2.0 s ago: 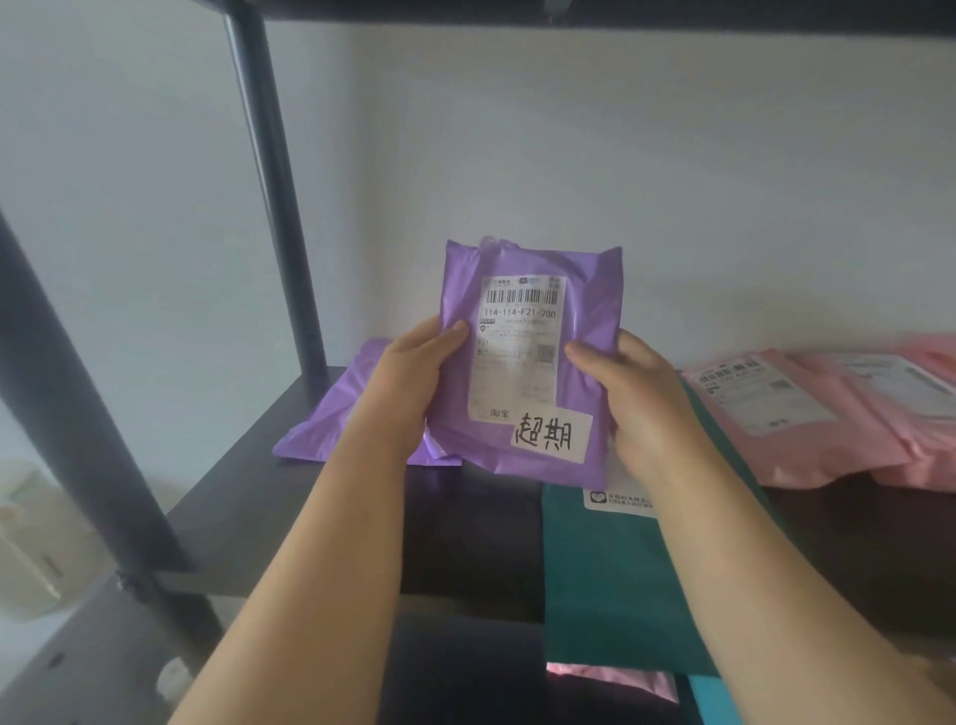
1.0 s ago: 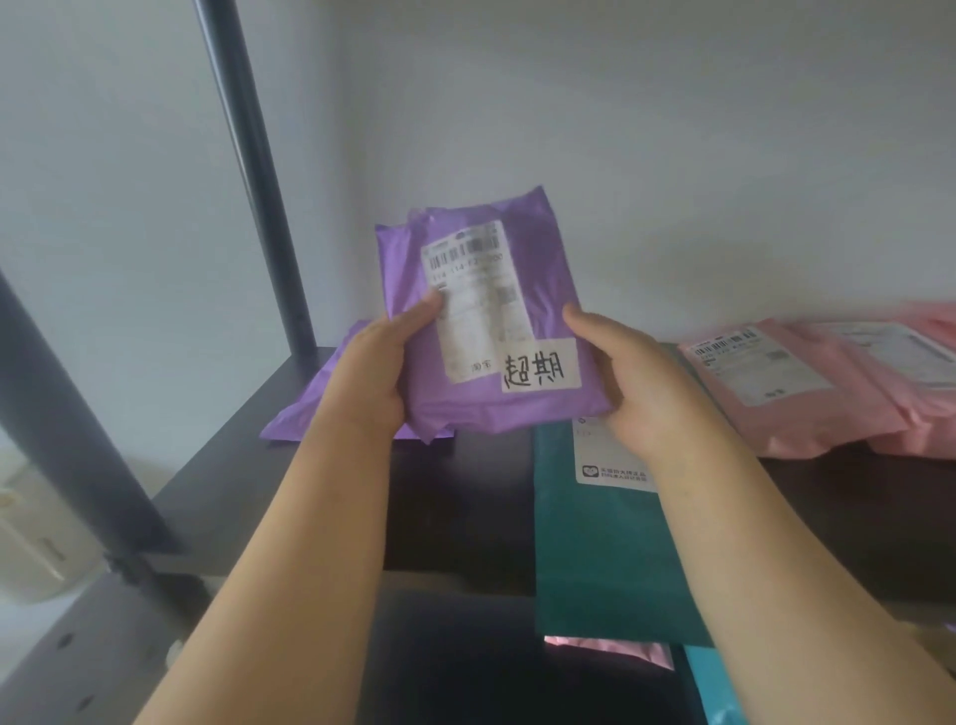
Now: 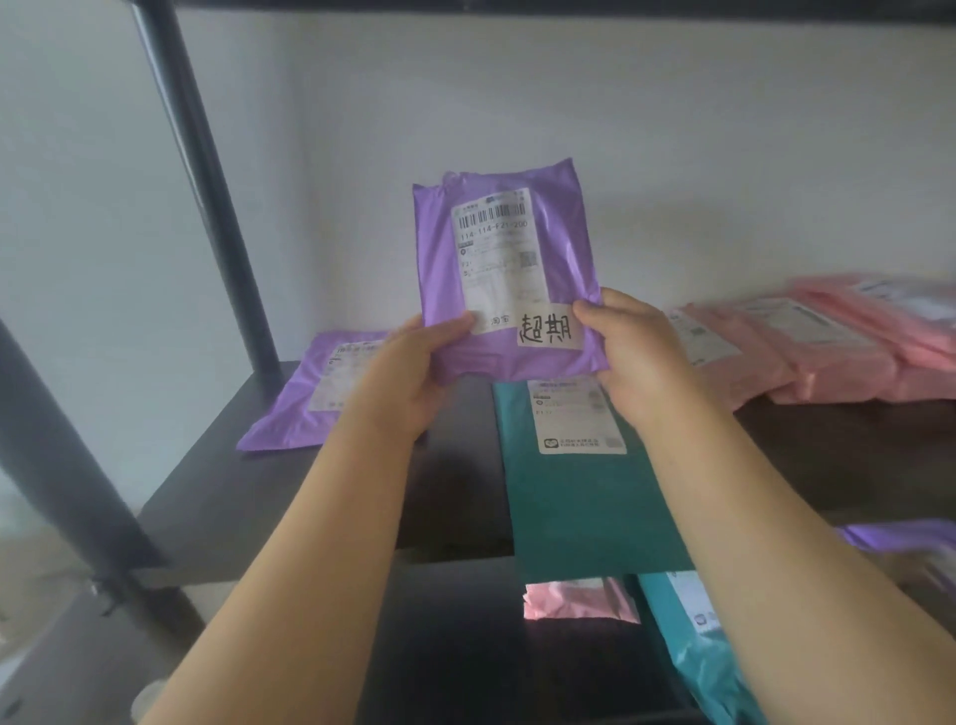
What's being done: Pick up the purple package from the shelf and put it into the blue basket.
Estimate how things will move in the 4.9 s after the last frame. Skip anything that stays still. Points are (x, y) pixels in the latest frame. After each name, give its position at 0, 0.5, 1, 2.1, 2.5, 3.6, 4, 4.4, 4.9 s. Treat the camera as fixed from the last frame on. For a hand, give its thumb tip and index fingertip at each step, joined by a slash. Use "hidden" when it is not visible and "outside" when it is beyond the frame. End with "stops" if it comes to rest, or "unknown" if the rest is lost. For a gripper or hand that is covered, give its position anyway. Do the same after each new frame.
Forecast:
purple package with handwritten sticker: (508, 275) (936, 409) outside outside outside outside outside outside hidden
left hand: (475, 322)/(480, 308) (874, 449)/(901, 436) outside outside outside outside outside outside outside
right hand: (575, 315)/(563, 326) outside outside outside outside outside outside outside outside

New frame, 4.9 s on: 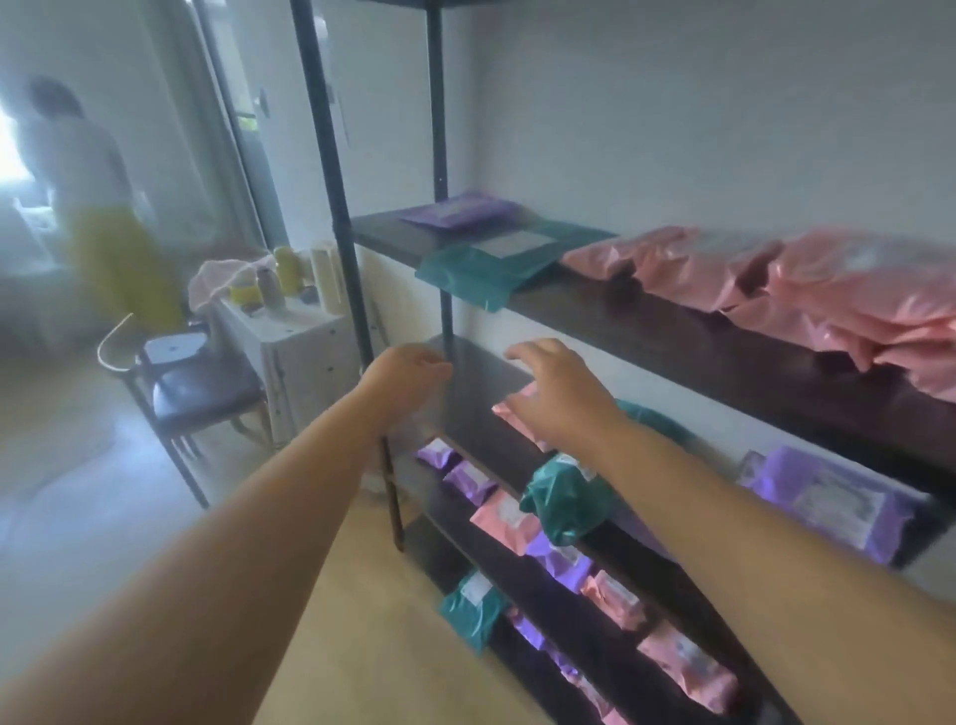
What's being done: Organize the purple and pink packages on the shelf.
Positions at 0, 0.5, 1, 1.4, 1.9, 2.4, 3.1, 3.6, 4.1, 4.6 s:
flat purple package: (462, 211) (462, 211) (462, 211) (459, 209) (468, 213) (485, 190) (479, 213) (470, 208) (475, 186) (473, 212)
left hand: (449, 368)/(445, 366) (422, 219)/(426, 223) (416, 175)/(422, 176) (425, 199)/(421, 201) (448, 188)/(441, 202) (450, 175)/(461, 175) (443, 172)/(459, 182) (440, 155)/(457, 171) (438, 151)/(451, 160) (439, 188)/(446, 178)
right hand: (509, 393)/(506, 350) (483, 208)/(475, 183) (453, 188)/(462, 179) (451, 205)/(463, 207) (449, 201)/(465, 198) (464, 197)/(473, 191) (498, 154)/(501, 172) (482, 167)/(487, 175) (466, 195)/(472, 187) (469, 209)/(489, 197)

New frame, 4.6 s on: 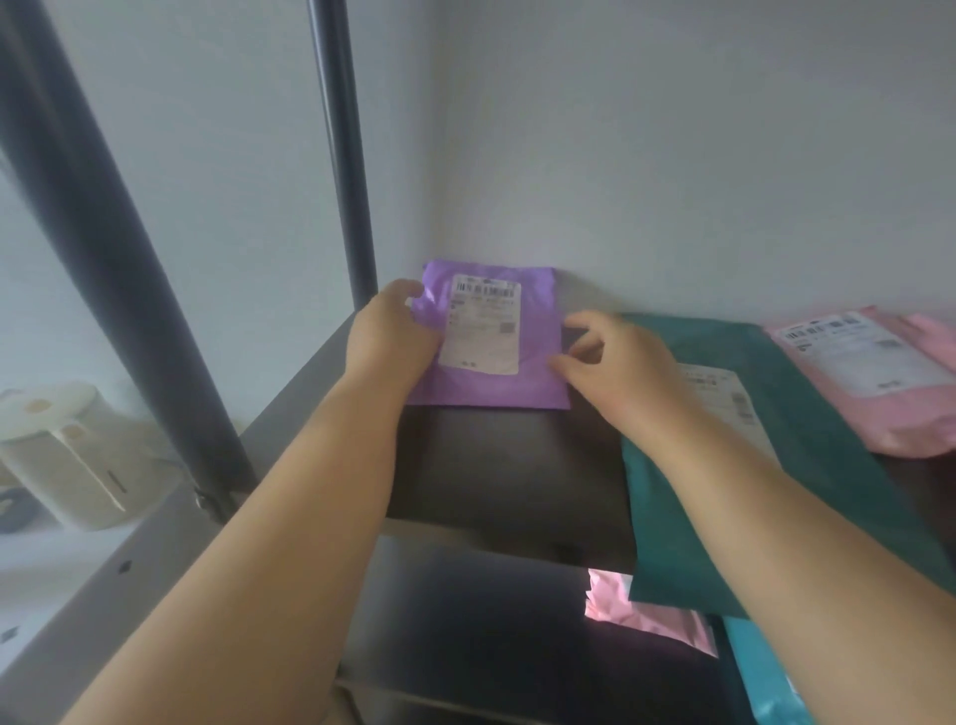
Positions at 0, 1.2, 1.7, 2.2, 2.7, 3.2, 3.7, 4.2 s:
flat purple package: (487, 335) (438, 336) stops
large flat teal package: (739, 456) (654, 449) (683, 467) (704, 437) stops
pink package with white label: (866, 377) (866, 377) (866, 377) (954, 393) (930, 398) outside stops
thick pink package with white label: outside outside outside outside outside (954, 376) outside (922, 379)
left hand: (431, 314)/(424, 285) (503, 365)/(490, 334) (649, 348)/(660, 304) outside/(930, 351) (877, 374)/(844, 354) (925, 327)/(889, 308) outside outside
right hand: (548, 357)/(562, 319) (613, 360)/(612, 363) (769, 354)/(760, 344) outside outside outside outside outside

